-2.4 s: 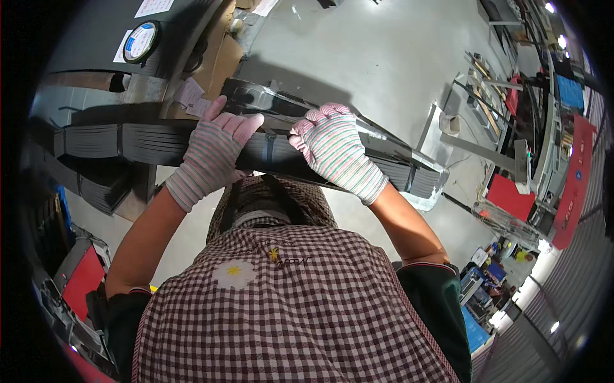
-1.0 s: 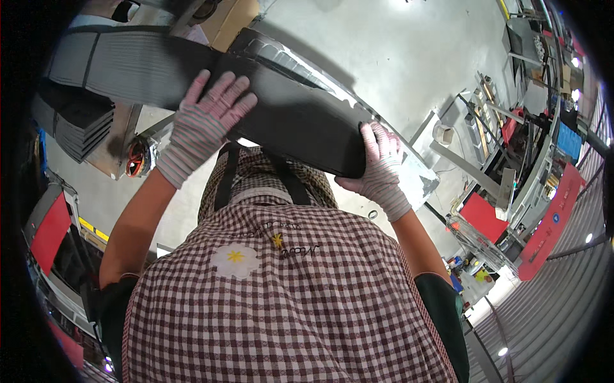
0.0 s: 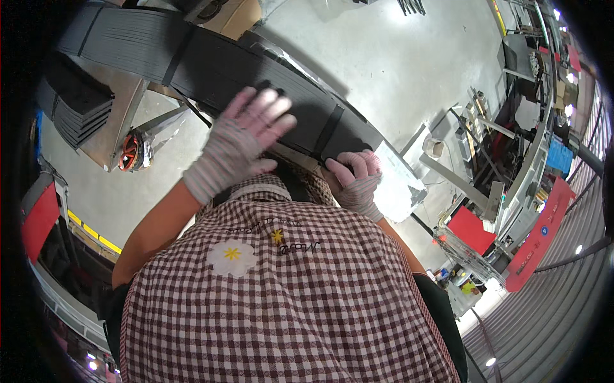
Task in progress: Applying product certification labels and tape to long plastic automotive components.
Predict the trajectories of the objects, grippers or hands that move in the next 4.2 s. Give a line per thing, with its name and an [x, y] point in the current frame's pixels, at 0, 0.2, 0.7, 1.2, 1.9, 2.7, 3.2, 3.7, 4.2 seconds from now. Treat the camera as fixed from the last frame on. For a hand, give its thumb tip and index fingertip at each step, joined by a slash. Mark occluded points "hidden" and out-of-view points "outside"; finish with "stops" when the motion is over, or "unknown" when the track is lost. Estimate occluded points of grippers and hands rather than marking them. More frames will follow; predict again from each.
bundle of long black plastic strips: [221, 77] [216, 81] [199, 70] [171, 62] [136, 53] [149, 55] [155, 53] [151, 65] [148, 52]
left hand: [267, 163]/[290, 114] [316, 168]/[351, 128] [321, 166]/[354, 133] [181, 113]/[172, 106] [183, 70]/[186, 64] [166, 75]/[177, 67] [178, 70]/[185, 67] [153, 91]/[159, 90] [120, 59]/[118, 62]
right hand: [327, 174]/[331, 160] [327, 180]/[328, 175] [397, 189]/[395, 187] [219, 103]/[227, 82] [177, 98]/[195, 89] [138, 79]/[149, 76] [241, 64]/[253, 20] [325, 170]/[328, 119] [119, 66]/[101, 67]

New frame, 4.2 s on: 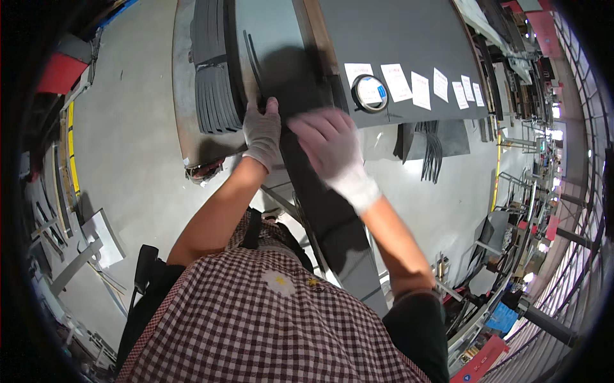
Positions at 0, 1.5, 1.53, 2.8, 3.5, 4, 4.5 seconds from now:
bundle of long black plastic strips: [302, 134] [309, 138] [307, 142] [302, 137] [246, 42] [278, 105] [301, 146]
left hand: [271, 101]/[262, 96] [272, 95]/[274, 94] [272, 98]/[273, 94] [252, 159]/[268, 159] [210, 186]/[228, 177] [248, 187]/[269, 175] [258, 177]/[272, 172]
right hand: [305, 143]/[296, 126] [245, 66]/[252, 64] [237, 63]/[243, 58] [306, 193]/[333, 162] [236, 83]/[266, 45] [321, 163]/[315, 132] [375, 109]/[371, 97]

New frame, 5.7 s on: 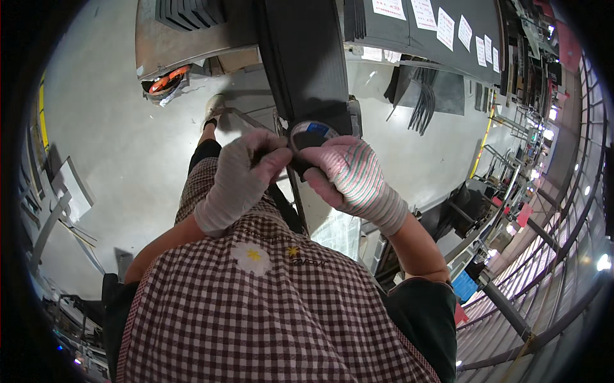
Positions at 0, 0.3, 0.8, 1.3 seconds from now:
black tape roll with blue and white label: [313, 143] [375, 96] [356, 87] [356, 85]
left hand: [285, 158]/[282, 150] [261, 115]/[261, 119] [275, 109]/[278, 91] [314, 84]/[332, 83]
right hand: [309, 174]/[312, 151] [353, 102]/[363, 97] [280, 125]/[329, 78] [284, 129]/[332, 80]

